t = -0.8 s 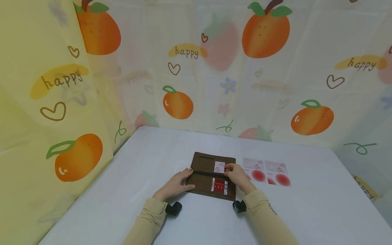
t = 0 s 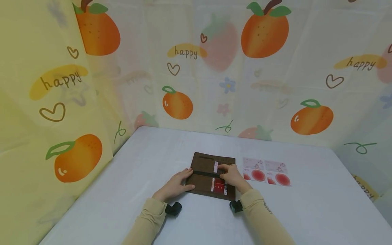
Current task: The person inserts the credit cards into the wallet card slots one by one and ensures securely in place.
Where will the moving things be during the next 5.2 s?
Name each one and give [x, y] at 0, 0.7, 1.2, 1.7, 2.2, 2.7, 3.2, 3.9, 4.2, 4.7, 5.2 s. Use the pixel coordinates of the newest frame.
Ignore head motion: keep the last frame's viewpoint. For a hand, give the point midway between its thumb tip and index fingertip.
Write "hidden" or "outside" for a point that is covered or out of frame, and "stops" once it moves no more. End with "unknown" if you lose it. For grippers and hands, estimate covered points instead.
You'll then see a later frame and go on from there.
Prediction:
pink card with red circle: [255, 175] [255, 175] [255, 175] [255, 175] [255, 175] [255, 175] [256, 175] [255, 174] [255, 175] [255, 170] [237, 166]
right hand: [216, 171] [215, 171] [227, 171] [249, 168] [256, 172] [255, 174] [255, 175] [255, 174] [256, 173] [257, 168] [240, 164]

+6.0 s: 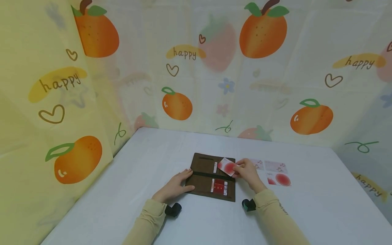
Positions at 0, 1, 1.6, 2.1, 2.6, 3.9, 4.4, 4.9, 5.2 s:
pink card with red circle: [228, 167] [226, 169] [226, 168] [225, 168] [225, 168] [220, 167] stops
right hand: [231, 165] [230, 165] [227, 166] [228, 170] [229, 174] [221, 172] [219, 174] stops

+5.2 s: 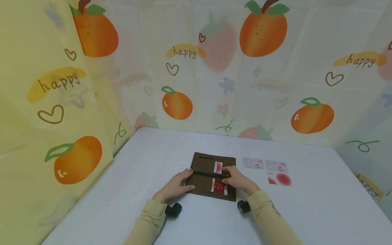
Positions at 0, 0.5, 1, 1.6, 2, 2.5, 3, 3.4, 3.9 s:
right hand: [218, 175] [217, 175] [218, 174] [239, 169] [264, 166] [281, 172] [278, 176] [279, 178] [282, 179]

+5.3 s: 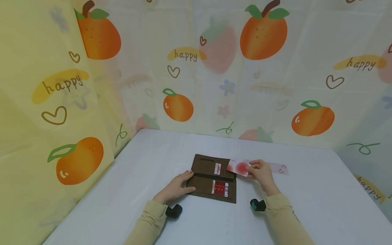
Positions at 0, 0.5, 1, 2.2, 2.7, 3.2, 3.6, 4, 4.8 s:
pink card with red circle: [238, 167] [236, 167] [232, 168] [230, 170] [230, 171] [229, 170] [227, 169] [225, 169] [223, 169]
right hand: [244, 165] [241, 165] [238, 167] [234, 168] [235, 168] [234, 172] [229, 172] [226, 172] [222, 175]

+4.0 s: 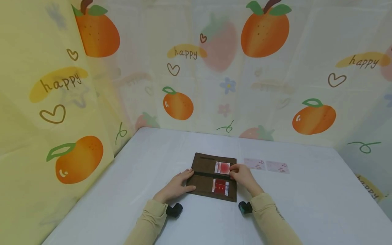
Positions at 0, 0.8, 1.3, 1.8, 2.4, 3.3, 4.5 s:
right hand: [226, 171] [222, 174] [220, 174] [220, 174] [240, 166] [255, 162] [255, 165]

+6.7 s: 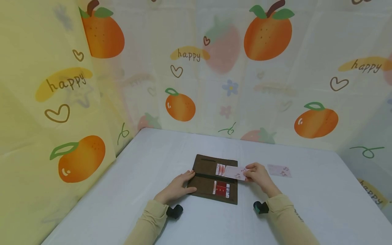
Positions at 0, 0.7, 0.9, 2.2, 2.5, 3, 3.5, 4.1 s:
pale pink floral card: [236, 173] [232, 171] [231, 172] [229, 171] stops
right hand: [241, 170] [234, 170] [234, 171] [229, 174] [227, 176] stops

